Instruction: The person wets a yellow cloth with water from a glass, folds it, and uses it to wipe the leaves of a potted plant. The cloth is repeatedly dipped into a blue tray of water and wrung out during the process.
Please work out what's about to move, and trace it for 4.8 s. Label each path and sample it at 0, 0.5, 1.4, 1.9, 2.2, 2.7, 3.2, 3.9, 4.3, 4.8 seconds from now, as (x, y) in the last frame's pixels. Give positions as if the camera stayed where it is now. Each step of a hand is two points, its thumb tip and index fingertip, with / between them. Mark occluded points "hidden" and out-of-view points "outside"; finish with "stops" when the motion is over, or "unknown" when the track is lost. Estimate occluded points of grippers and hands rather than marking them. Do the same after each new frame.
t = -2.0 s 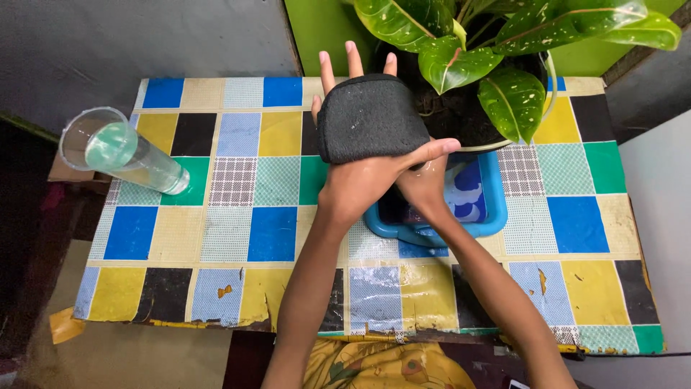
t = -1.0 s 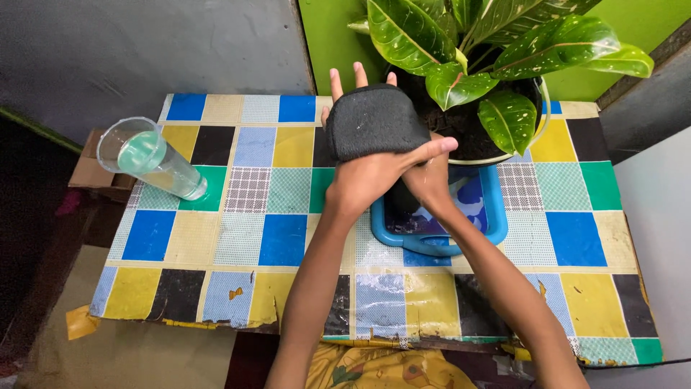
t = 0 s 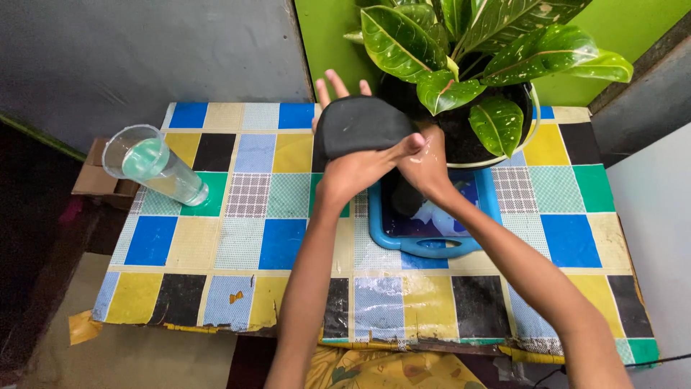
black cloth: (365, 130) (368, 129) (371, 132) (379, 131) (392, 133) (388, 119) (402, 116) (411, 86) (405, 89) (396, 85)
left hand: (423, 145)/(360, 79) (431, 147)/(378, 76) (430, 154)/(377, 74) (446, 156)/(390, 68) (441, 164)/(373, 76) (439, 133)/(376, 62) (455, 136)/(395, 54) (472, 107)/(386, 24) (456, 104)/(385, 39) (451, 99)/(382, 23)
right hand: (398, 150)/(410, 153) (386, 148)/(392, 114) (389, 140)/(396, 136) (395, 145)/(401, 111) (408, 150)/(431, 104) (397, 142)/(396, 107) (396, 139)/(395, 111) (401, 123)/(403, 102) (398, 108)/(398, 92) (400, 108)/(402, 94)

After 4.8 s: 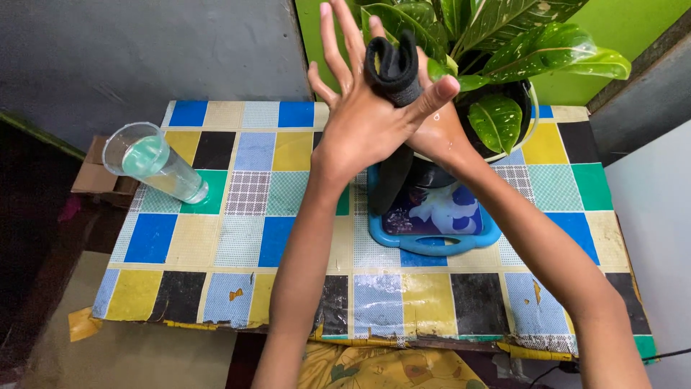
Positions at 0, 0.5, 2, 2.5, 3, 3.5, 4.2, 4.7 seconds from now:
black cloth: (395, 82) (409, 86) (396, 122) (411, 111) (425, 145) (421, 151) (292, 125) (287, 147)
left hand: (452, 96)/(382, 20) (456, 96)/(422, 38) (457, 44)/(421, 43) outside/(439, 34) (449, 9)/(433, 53) (469, 16)/(426, 38) (310, 164)/(305, 160) (270, 166)/(254, 148)
right hand: (399, 105)/(400, 92) (397, 95)/(400, 89) (384, 54)/(404, 26) (381, 39)/(402, 34) (397, 66)/(412, 58) (387, 80)/(392, 45) (272, 68)/(289, 59) (313, 136)/(323, 100)

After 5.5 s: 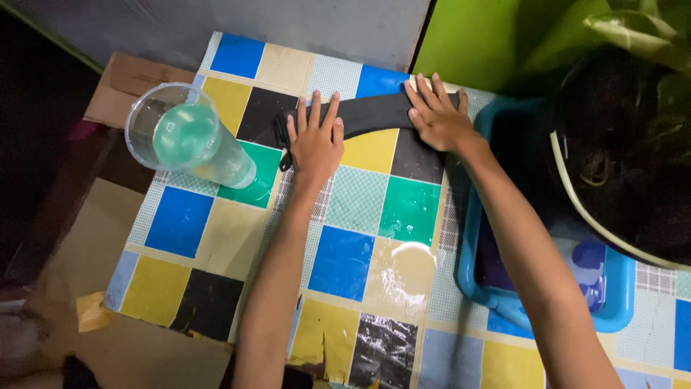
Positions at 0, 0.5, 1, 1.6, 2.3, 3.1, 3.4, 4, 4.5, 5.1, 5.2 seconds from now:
black cloth: (369, 113) (370, 148) (363, 207) (348, 276) (367, 277) (380, 302) (406, 316) (449, 357) (496, 369) (511, 345) (514, 341)
left hand: (338, 119)/(337, 92) (335, 151)/(338, 127) (324, 213)/(328, 186) (312, 296)/(309, 262) (328, 330)/(316, 338) (415, 237)/(424, 208) (431, 248)/(437, 216) (429, 314)/(415, 267) (466, 372)/(439, 311) (467, 342)/(439, 282) (457, 332)/(443, 277)
right hand: (413, 112)/(407, 85) (413, 150)/(412, 122) (409, 209)/(403, 181) (398, 271)/(389, 238) (391, 240)/(367, 217) outside/(354, 351) outside/(392, 376) outside outside/(526, 388) (536, 367)/(589, 338) (539, 357)/(590, 338)

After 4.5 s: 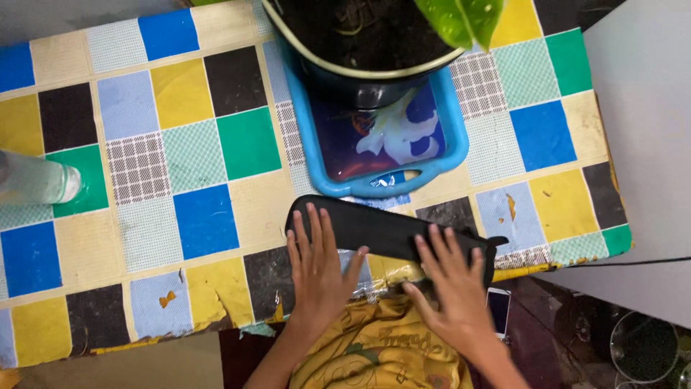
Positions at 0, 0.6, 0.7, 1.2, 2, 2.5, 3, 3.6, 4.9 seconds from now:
black cloth: (389, 233) (399, 206) (402, 202) (393, 204) (394, 251) (385, 211) (332, 165) (338, 175) (333, 143)
left hand: (366, 250)/(321, 213) (360, 225)/(314, 188) (349, 222)/(313, 182) (337, 234)/(311, 206) (387, 289)/(368, 242) (382, 225)/(381, 191) (326, 175)/(322, 147) (343, 212)/(300, 161) (316, 166)/(315, 133)
right hand: (407, 286)/(418, 235) (433, 213)/(461, 165) (435, 204)/(466, 164) (433, 196)/(473, 152) (466, 276)/(474, 236) (398, 231)/(406, 138) (348, 189)/(365, 107) (367, 154)/(350, 121) (329, 133)/(340, 146)

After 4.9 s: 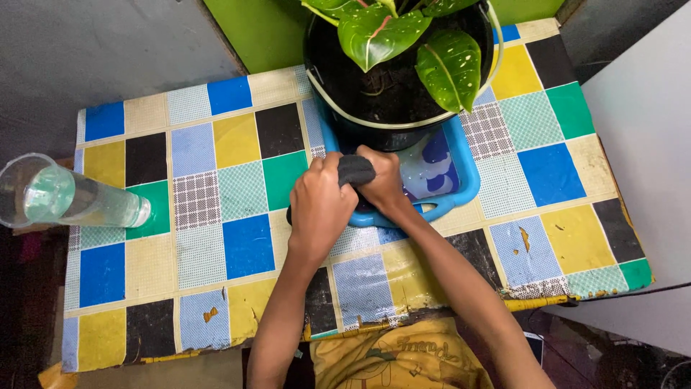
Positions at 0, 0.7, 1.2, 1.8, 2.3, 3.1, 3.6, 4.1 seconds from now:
black cloth: (354, 171) (360, 183) (360, 184) (354, 160) (356, 157) (405, 176) (400, 178) (397, 160)
left hand: (339, 189)/(339, 162) (363, 191)/(341, 134) (369, 213)/(351, 191) (347, 175)/(338, 158) (353, 170)/(350, 154) (400, 194)/(391, 178) (402, 181)/(381, 159) (376, 176)/(376, 149)
right hand: (351, 163)/(360, 173) (352, 152)/(364, 171) (372, 143)/(382, 156) (355, 173)/(363, 146) (353, 162)/(367, 156) (415, 179)/(417, 150) (386, 200)/(396, 162) (399, 157)/(407, 152)

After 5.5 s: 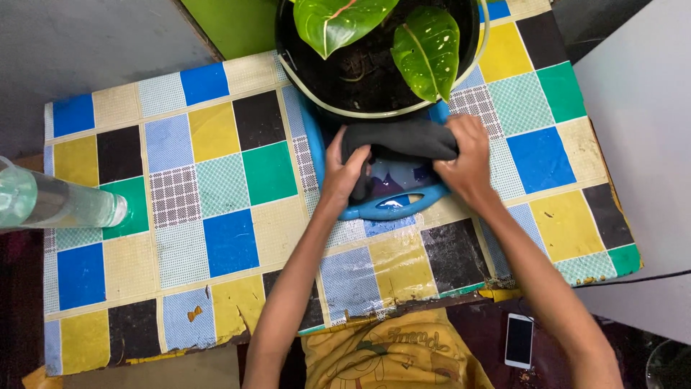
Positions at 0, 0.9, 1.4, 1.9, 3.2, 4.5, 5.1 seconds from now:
black cloth: (394, 140) (378, 180) (377, 164) (377, 162) (377, 156) (370, 169) (363, 172)
left hand: (366, 145)/(363, 128) (402, 218)/(407, 171) (355, 179)/(364, 142) (371, 175)/(373, 166) (370, 184)/(396, 167) (374, 196)/(371, 191) (360, 180)/(369, 162)
right hand: (437, 153)/(437, 135) (375, 180)/(369, 166) (399, 158)/(387, 143) (394, 147)/(381, 147) (392, 178)/(377, 162) (378, 160)/(377, 141) (370, 175)/(360, 154)

